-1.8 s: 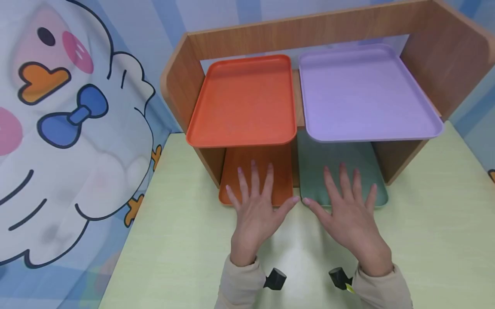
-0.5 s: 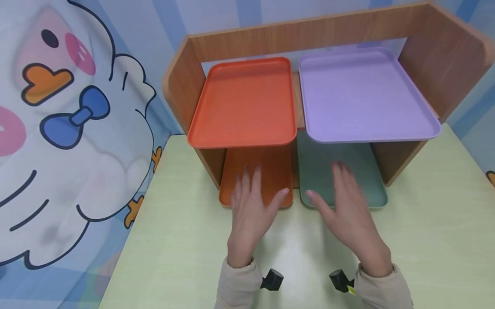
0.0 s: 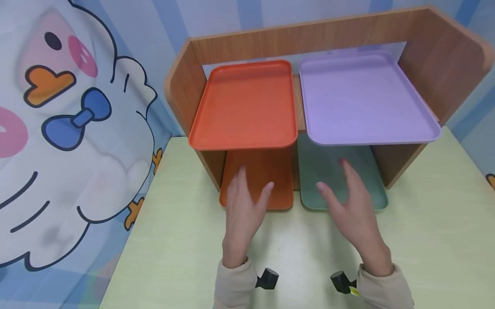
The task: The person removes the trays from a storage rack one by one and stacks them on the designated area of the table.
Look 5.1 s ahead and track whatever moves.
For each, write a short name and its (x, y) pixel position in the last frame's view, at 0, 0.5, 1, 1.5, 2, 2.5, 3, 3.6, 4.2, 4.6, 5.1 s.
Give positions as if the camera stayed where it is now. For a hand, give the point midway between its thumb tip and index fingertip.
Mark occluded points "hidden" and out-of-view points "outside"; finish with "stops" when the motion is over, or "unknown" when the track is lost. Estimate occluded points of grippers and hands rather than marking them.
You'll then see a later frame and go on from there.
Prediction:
lavender plastic tray: (360, 96) (360, 96) (360, 96) (360, 96) (360, 96) (360, 96) (360, 96) (361, 96) (362, 99) (363, 102) (367, 107)
left hand: (256, 174) (237, 169) (222, 167) (213, 162) (207, 157) stops
right hand: (324, 170) (334, 164) (348, 160) (358, 156) (365, 149) (370, 146) (367, 142) (370, 136) (370, 139) (374, 143) (380, 152)

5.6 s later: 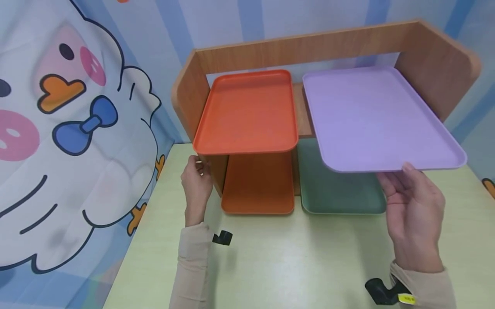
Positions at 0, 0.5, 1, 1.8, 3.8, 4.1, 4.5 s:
lavender plastic tray: (371, 117) (372, 120) (372, 122) (367, 129) hidden (329, 165) (321, 174)
right hand: (388, 161) (392, 165) (399, 167) (410, 172) unknown

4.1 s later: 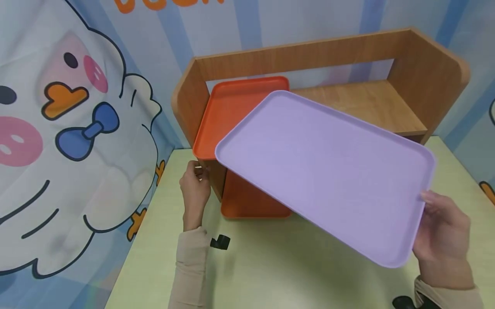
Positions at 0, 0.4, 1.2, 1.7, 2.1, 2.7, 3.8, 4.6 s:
lavender plastic tray: (327, 168) (319, 177) (311, 209) (312, 220) (313, 227) hidden hidden (312, 267)
right hand: (409, 194) (407, 199) (396, 203) (393, 208) (392, 213) unknown

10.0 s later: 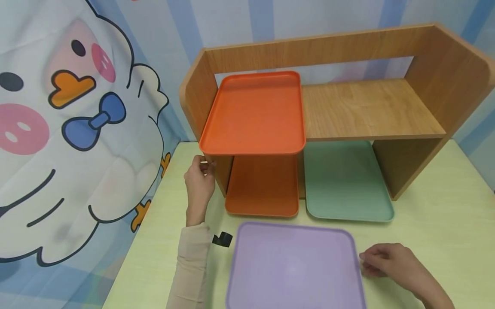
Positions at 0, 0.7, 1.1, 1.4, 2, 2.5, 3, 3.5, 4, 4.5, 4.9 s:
bright red-orange plastic tray: (256, 112) (256, 112) (256, 112) (256, 112) (256, 112) (256, 112) (256, 112) (256, 112) (257, 113) (260, 115) (264, 124)
right hand: (351, 250) (346, 211) (338, 199) (331, 187) (313, 174) (295, 162) (283, 154) (278, 148) (279, 145) (286, 149) (300, 159)

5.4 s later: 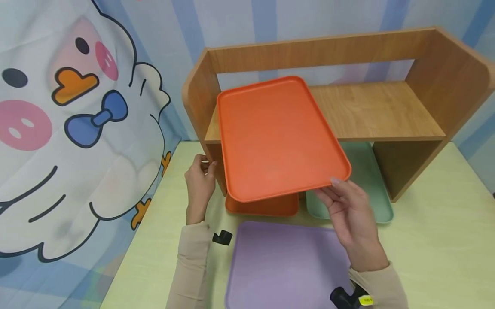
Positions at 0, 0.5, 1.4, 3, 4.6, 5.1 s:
bright red-orange plastic tray: (275, 136) (283, 149) (287, 188) (303, 243) hidden hidden
right hand: (321, 172) (340, 184) (366, 212) (375, 223) unknown

